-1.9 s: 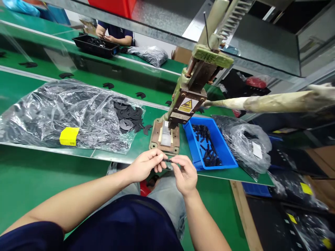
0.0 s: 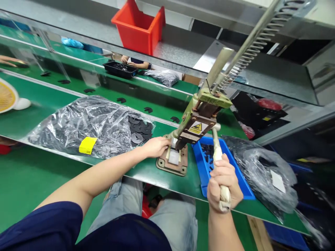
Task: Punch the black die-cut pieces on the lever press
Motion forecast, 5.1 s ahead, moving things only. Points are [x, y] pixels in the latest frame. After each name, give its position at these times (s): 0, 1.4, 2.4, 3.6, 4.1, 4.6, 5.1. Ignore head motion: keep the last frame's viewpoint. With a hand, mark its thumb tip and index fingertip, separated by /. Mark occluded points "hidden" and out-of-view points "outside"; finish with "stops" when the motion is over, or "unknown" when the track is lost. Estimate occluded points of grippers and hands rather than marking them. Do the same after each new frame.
black crescent die-cut piece: hidden [158, 142] [173, 144] hidden hidden hidden hidden
black crescent die-cut piece: hidden hidden hidden hidden hidden [158, 143] [166, 141]
left hand: [166, 145]/[170, 144] [157, 145]/[152, 142] [176, 148]/[171, 145] [159, 143]/[158, 141] [154, 140]/[158, 137] [154, 143]/[158, 139] [169, 145]/[165, 145]

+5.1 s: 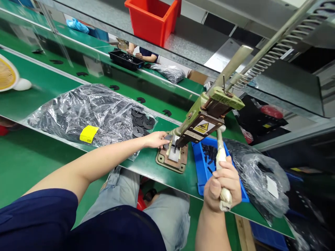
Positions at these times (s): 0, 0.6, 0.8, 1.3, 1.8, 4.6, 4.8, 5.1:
tape-wrapped press lever: [222, 162] [222, 162] [222, 161] [240, 159] [280, 144] stops
small black plastic strip: [175, 147] [175, 147] [175, 147] [176, 147] [176, 155] hidden hidden hidden
black crescent die-cut piece: [168, 138] [172, 141] [172, 141] [171, 148] [169, 158] hidden hidden hidden
left hand: [171, 142]/[166, 142] [173, 145]/[170, 145] [173, 145]/[170, 144] [173, 145]/[170, 145] [176, 153]/[167, 153] [160, 169]/[154, 171] [159, 169]/[153, 171] [164, 167]/[163, 166]
right hand: [215, 178]/[215, 185] [215, 179]/[215, 184] [217, 179]/[216, 185] [241, 172]/[252, 167] [181, 161]/[184, 156] [205, 177]/[208, 172] [213, 174]/[215, 172] [220, 175]/[217, 167]

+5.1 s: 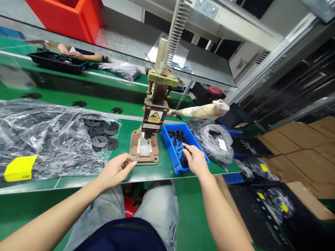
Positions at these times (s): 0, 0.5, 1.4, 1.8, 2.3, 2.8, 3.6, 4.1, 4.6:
tape-wrapped press lever: [199, 112] [199, 112] [199, 110] [177, 139] stops
small black plastic strip: [184, 149] [147, 165] [142, 139] hidden hidden hidden hidden hidden hidden
left hand: [135, 162]/[134, 163] [145, 169]/[148, 165] [139, 141]/[143, 141] [140, 141]/[144, 141] [95, 144]/[99, 138] unknown
right hand: [184, 150]/[181, 144] [154, 169]/[153, 153] [202, 111]/[197, 97] [173, 157]/[174, 162] stops

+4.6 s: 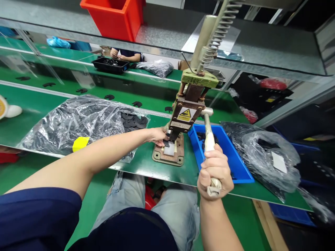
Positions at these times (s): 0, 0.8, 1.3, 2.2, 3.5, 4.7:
tape-wrapped press lever: [210, 145] [211, 145] [211, 145] [211, 145] [261, 111] [263, 111]
small black plastic strip: hidden [166, 142] [166, 142] [166, 142] [162, 140] [162, 171]
black crescent die-cut piece: hidden [144, 135] [146, 139] [155, 136] [162, 142] [162, 167]
left hand: [173, 140]/[169, 138] [142, 136]/[143, 129] [145, 142]/[152, 131] [158, 137]/[153, 136] [166, 139]/[159, 139] [165, 165]/[157, 162]
right hand: [202, 169]/[203, 173] [202, 166]/[204, 173] [202, 166]/[204, 173] [201, 166]/[204, 173] [257, 131]/[271, 110] [167, 173]/[164, 170]

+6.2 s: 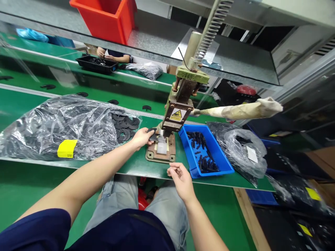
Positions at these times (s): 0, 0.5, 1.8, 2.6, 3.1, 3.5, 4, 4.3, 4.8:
small black plastic strip: [155, 137] [160, 147] [162, 141] [166, 162] hidden hidden hidden hidden hidden
black crescent die-cut piece: [152, 135] [154, 148] [157, 140] [162, 162] [194, 134] hidden hidden hidden hidden
left hand: [156, 131]/[152, 134] [157, 145]/[152, 147] [160, 137]/[155, 139] [164, 163]/[160, 163] [150, 166]/[148, 169] stops
right hand: [171, 169]/[170, 166] [164, 168]/[163, 165] [166, 174]/[165, 171] [163, 168]/[162, 168] [197, 134]/[197, 134] [204, 115]/[209, 115] [202, 165]/[199, 153] [204, 166]/[200, 158] [206, 151]/[206, 150]

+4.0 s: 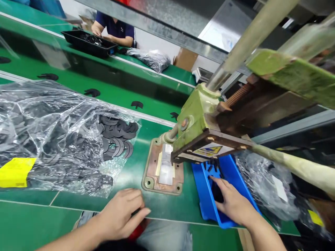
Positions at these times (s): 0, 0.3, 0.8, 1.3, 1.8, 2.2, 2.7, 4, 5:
tape-wrapped press lever: [309, 168] [309, 168] [309, 168] [309, 168] [309, 168] [309, 168] [309, 168] [309, 168] outside
small black plastic strip: hidden hidden hidden hidden hidden hidden [180, 223] [176, 238] [166, 163]
left hand: [145, 209]/[140, 214] [145, 210]/[140, 214] [144, 209]/[139, 214] [143, 208]/[138, 214] [145, 210]/[139, 214] [147, 212]/[139, 217] [175, 236]/[182, 222] [165, 236]/[161, 230] [162, 164]/[165, 164]
right hand: [214, 197]/[210, 177] [217, 198]/[210, 184] [222, 181]/[220, 175] [233, 194]/[229, 183] [234, 191]/[225, 183] [231, 193]/[226, 185] [190, 231]/[190, 217] [173, 231]/[175, 227] unknown

